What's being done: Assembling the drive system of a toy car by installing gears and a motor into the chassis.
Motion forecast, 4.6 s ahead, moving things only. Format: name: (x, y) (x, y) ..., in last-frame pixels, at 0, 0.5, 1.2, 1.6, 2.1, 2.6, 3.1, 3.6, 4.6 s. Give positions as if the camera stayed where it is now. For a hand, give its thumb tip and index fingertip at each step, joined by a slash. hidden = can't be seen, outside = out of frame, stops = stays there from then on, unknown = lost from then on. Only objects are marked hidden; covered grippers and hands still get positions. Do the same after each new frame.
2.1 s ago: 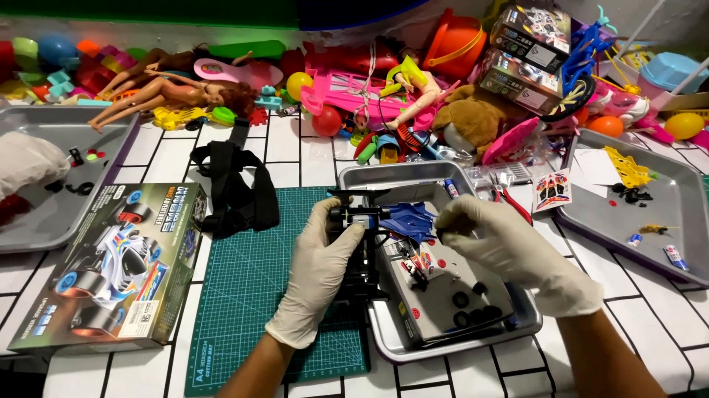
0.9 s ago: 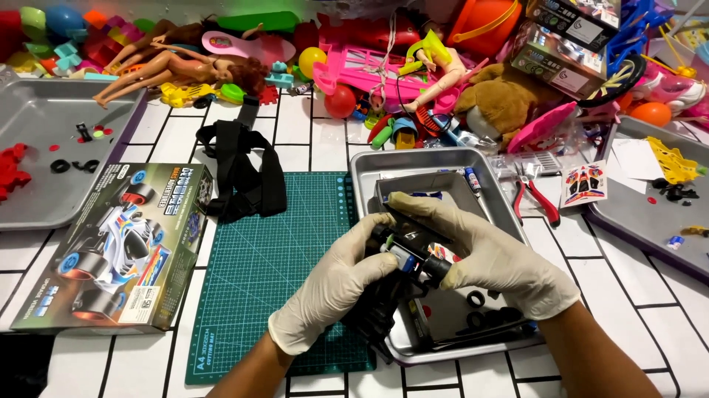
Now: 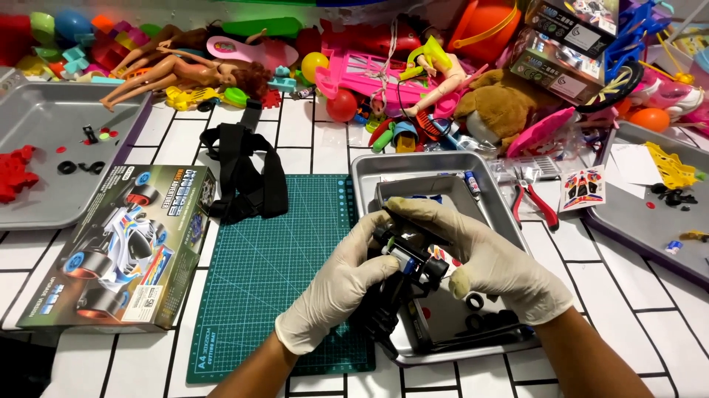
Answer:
black toy car chassis with motor: (392, 282) (401, 290) (405, 297) (380, 255) (374, 241) (401, 207) (413, 243) (356, 192) (361, 198)
black rubber tire: (474, 302) (474, 302) (474, 302) (474, 302) (465, 282) (457, 236) (442, 209) (390, 220) (393, 230)
left hand: (398, 260)/(410, 216) (409, 274)/(380, 178) (415, 282)/(406, 200) (384, 236)/(376, 193) (341, 202)/(345, 196) (324, 201)/(354, 189) (404, 276)/(412, 231) (367, 227)/(357, 196) (371, 232)/(360, 202)
right hand: (453, 292)/(395, 205) (451, 301)/(395, 207) (443, 315)/(407, 216) (454, 267)/(427, 222) (463, 295)/(459, 285) (471, 232)/(453, 228) (455, 200)/(437, 202) (392, 229)/(390, 208) (397, 238)/(397, 222)

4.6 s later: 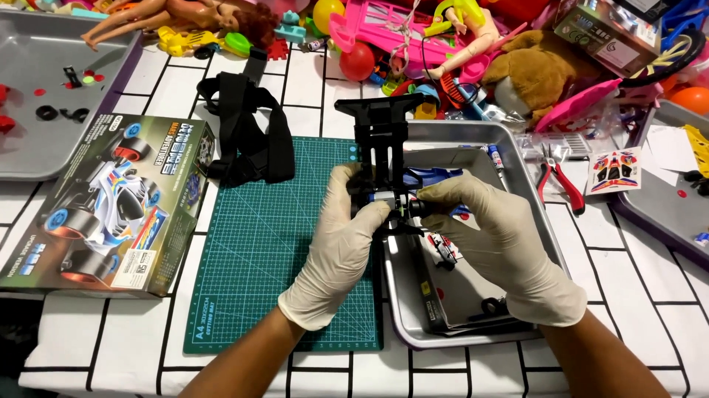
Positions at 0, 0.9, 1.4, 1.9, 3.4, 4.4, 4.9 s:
left hand: (393, 207)/(381, 173) (397, 213)/(388, 181) (389, 198)/(383, 177) (388, 192)/(377, 172) (395, 206)/(383, 154) (396, 212)/(384, 154) (381, 195)/(368, 152)
right hand: (420, 215)/(422, 198) (416, 222)/(419, 209) (421, 228)/(428, 193) (449, 209)/(443, 209) (445, 242)/(427, 205) (455, 226)/(431, 204) (464, 230)/(433, 228)

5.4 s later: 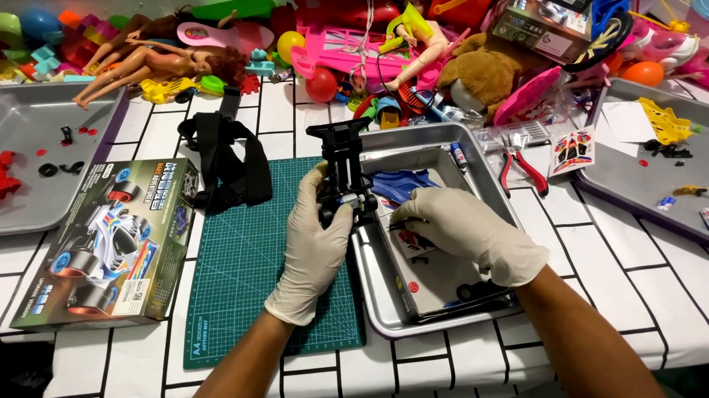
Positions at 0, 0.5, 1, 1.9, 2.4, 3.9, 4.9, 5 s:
black toy car chassis with motor: (346, 172) (352, 177) (351, 176) (350, 177) (342, 181) (374, 219) (372, 241) (371, 239)
black rubber tire: (370, 202) (375, 210) (374, 210) (373, 213) (374, 206) (400, 256) (399, 270) (397, 269)
left hand: (349, 206)/(333, 167) (348, 208)/(337, 168) (345, 208)/(336, 165) (354, 210)/(338, 168) (357, 205)/(336, 168) (376, 243)/(365, 173) (357, 208)/(353, 200) (358, 207)/(353, 198)
right hand: (406, 223)/(393, 221) (406, 229)/(401, 222) (421, 210)/(411, 202) (418, 223)/(408, 216) (440, 209)/(429, 204) (387, 187)/(396, 194) (382, 201)/(379, 203) (389, 199)/(379, 201)

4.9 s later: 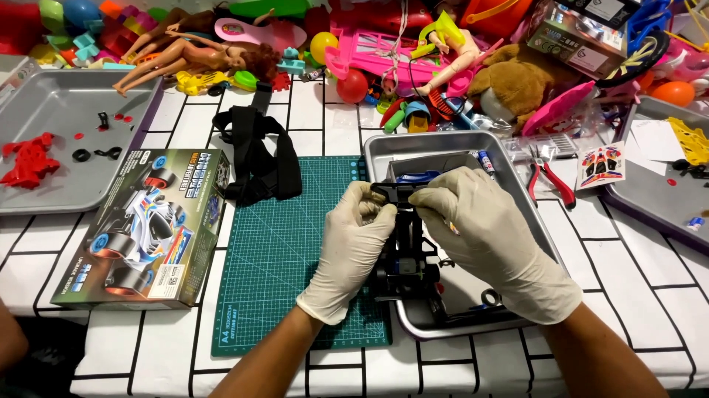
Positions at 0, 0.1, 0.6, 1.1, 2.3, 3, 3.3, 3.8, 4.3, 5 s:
black toy car chassis with motor: (405, 241) (405, 240) (400, 242) (404, 246) (359, 221) (365, 227) (372, 229) (384, 240) (406, 218) (429, 222)
black rubber tire: (432, 272) (430, 270) (427, 271) (432, 275) (381, 242) (387, 253) (395, 261) (405, 274) (421, 260) (449, 256)
left hand: (392, 208)/(386, 200) (392, 207)/(387, 198) (389, 208)/(385, 198) (394, 212)/(389, 204) (348, 191)/(345, 179) (357, 198)/(355, 181) (364, 202)/(363, 187) (377, 208)/(375, 199) (403, 191)/(399, 181) (421, 193)/(419, 183)
right hand: (419, 202)/(417, 204) (425, 201)/(417, 202) (422, 209)/(407, 209) (412, 212)/(407, 209) (440, 220)/(433, 211) (438, 222)/(429, 213) (439, 223)/(431, 216) (436, 206)/(424, 202) (458, 178)/(454, 168) (446, 187)/(441, 186)

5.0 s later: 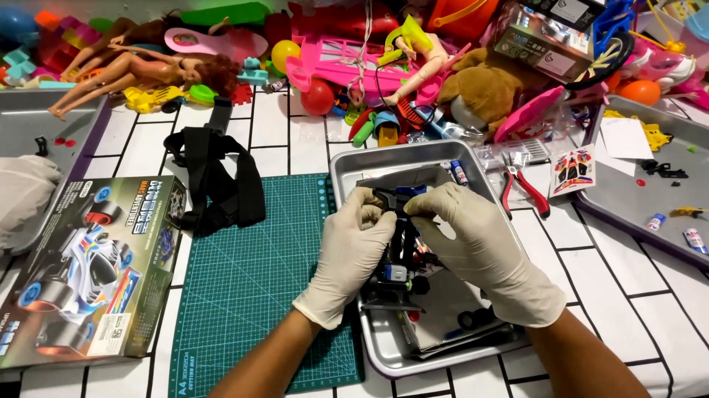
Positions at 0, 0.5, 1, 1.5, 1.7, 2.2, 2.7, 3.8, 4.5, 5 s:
black toy car chassis with motor: (398, 249) (395, 252) (397, 252) (397, 253) (395, 246) (399, 246) (408, 251) (408, 252) (382, 235) (343, 216)
black rubber tire: (420, 285) (417, 287) (419, 287) (419, 287) (418, 281) (420, 283) (430, 289) (429, 288) (412, 269) (373, 241)
left hand: (389, 217)/(387, 205) (388, 218)/(387, 207) (392, 220)/(390, 212) (389, 218)/(390, 208) (386, 214)/(385, 203) (392, 213)/(387, 208) (402, 219)/(398, 205) (402, 218)/(397, 219) (372, 200)/(369, 199) (327, 181)/(330, 179)
right hand: (414, 211)/(407, 213) (415, 212)/(404, 215) (417, 212)/(406, 208) (415, 219)/(405, 213) (421, 212)/(405, 209) (415, 222)/(422, 165) (414, 225)/(411, 182) (413, 226)/(409, 186) (433, 202)/(436, 163) (434, 273)/(438, 256)

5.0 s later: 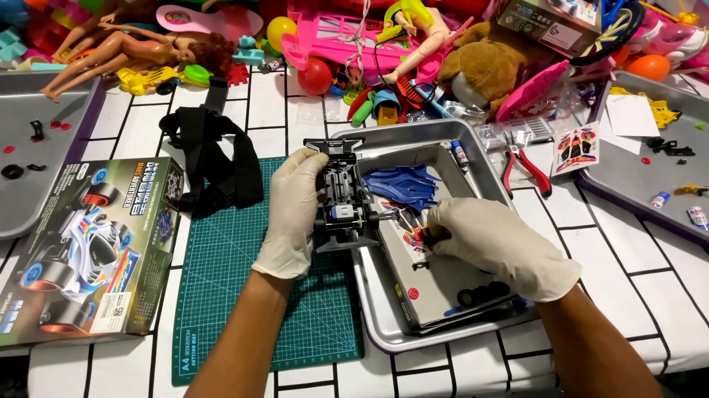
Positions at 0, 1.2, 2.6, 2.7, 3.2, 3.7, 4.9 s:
black toy car chassis with motor: (342, 193) (353, 197) (396, 220) (401, 228) (405, 229) (407, 229) (412, 234)
black rubber tire: (372, 219) (380, 227) (420, 259) (426, 267) (430, 268) (430, 269) (434, 274)
metal axle with black wheel: (432, 233) (412, 231) (422, 188) (420, 190) (420, 191) (418, 195) (434, 204)
left hand: (325, 158)/(328, 156) (342, 169)/(350, 158) (385, 203)/(389, 178) (391, 208)/(398, 184) (396, 207)/(401, 185) (401, 197)/(402, 185) (401, 193)/(408, 198)
right hand: (434, 250)/(438, 233) (408, 242)/(399, 230) (411, 193)/(410, 172) (410, 196)/(406, 176) (413, 195)/(407, 182) (411, 196)/(408, 183) (422, 193)/(417, 159)

